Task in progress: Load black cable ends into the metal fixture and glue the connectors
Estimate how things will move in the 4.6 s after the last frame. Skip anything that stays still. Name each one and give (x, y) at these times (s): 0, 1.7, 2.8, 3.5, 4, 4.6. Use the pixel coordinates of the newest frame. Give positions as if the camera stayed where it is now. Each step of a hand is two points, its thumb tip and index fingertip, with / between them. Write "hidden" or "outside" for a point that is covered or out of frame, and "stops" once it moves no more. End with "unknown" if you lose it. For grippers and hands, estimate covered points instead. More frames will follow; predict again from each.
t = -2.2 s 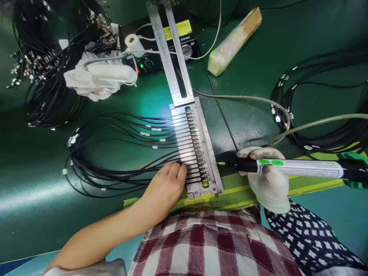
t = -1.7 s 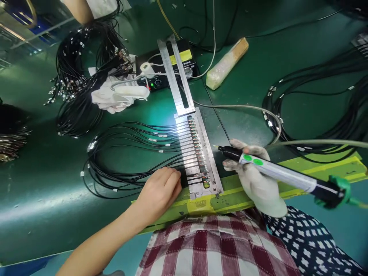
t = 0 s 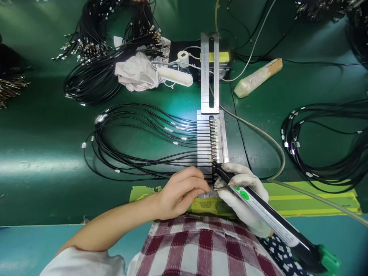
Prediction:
black and white glue dispenser pen: (269, 217) hidden (278, 219) (277, 219) (277, 220) (278, 222)
black cable with metal connector: (189, 189) (162, 134) (170, 137) stops
left hand: (202, 188)/(212, 191) (173, 126)/(171, 125) (203, 193)/(212, 186) stops

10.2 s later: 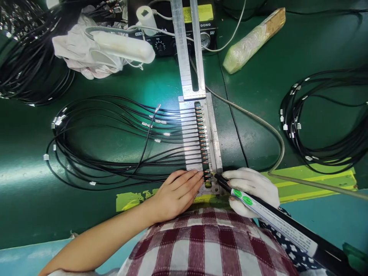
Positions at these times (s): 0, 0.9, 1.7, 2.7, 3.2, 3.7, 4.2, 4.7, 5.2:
black and white glue dispenser pen: (277, 221) (277, 233) (281, 235) (279, 233) (279, 235) (283, 250) (280, 245) stops
right hand: (228, 194)/(227, 186) (230, 201)/(228, 195) (232, 204)/(229, 196) (229, 201)/(228, 194) (228, 202)/(228, 195) (232, 213)/(230, 204) (230, 209)/(229, 203) (231, 211)/(229, 204) (230, 208)/(229, 202)

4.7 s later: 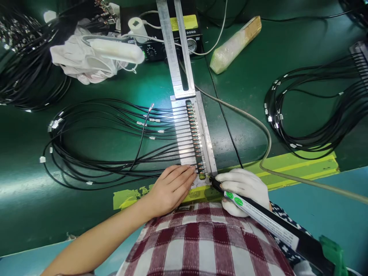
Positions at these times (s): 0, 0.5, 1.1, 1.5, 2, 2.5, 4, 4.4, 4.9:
black and white glue dispenser pen: (265, 218) (264, 216) (264, 218) (264, 216) outside outside hidden (239, 51) (239, 51)
tape-wrapped tan sleeve: (235, 45) (235, 45) (235, 45) (235, 45) (235, 45) (242, 48) (238, 91) stops
black cable with metal connector: (143, 133) (143, 133) (143, 133) (143, 133) (143, 133) hidden (127, 138) (129, 139) (58, 125)
crumpled whitish cloth: (80, 60) (80, 60) (80, 60) (80, 60) (80, 60) (80, 60) (80, 60) (80, 60) (67, 59)
left hand: (188, 185)/(197, 176) (188, 186)/(197, 177) (188, 186)/(199, 177) (188, 185)/(199, 177) (232, 93)/(235, 76) (225, 72)/(235, 34) (143, 123)/(143, 123) (136, 116)/(136, 120) (35, 95)/(59, 105)
right hand: (223, 196)/(220, 189) (221, 194)/(220, 187) (222, 195)/(220, 188) (226, 197)/(222, 191) outside/(366, 64) outside unknown

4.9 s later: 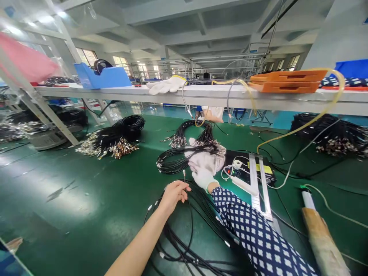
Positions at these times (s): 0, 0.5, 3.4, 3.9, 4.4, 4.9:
left hand: (190, 183)/(188, 187) (195, 178)/(195, 184) (196, 183)/(198, 187) stops

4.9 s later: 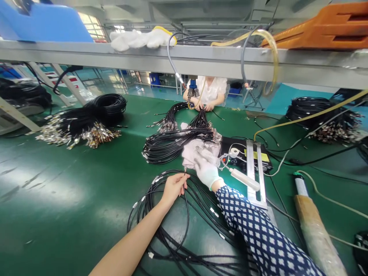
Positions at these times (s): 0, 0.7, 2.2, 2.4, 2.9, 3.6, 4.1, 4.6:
right hand: (197, 165)/(195, 157) (200, 166)/(200, 160) (203, 169)/(201, 165) (203, 171)/(202, 166) (203, 168)/(201, 163) (204, 172)/(203, 169) (205, 178)/(204, 169) (266, 226)/(256, 219)

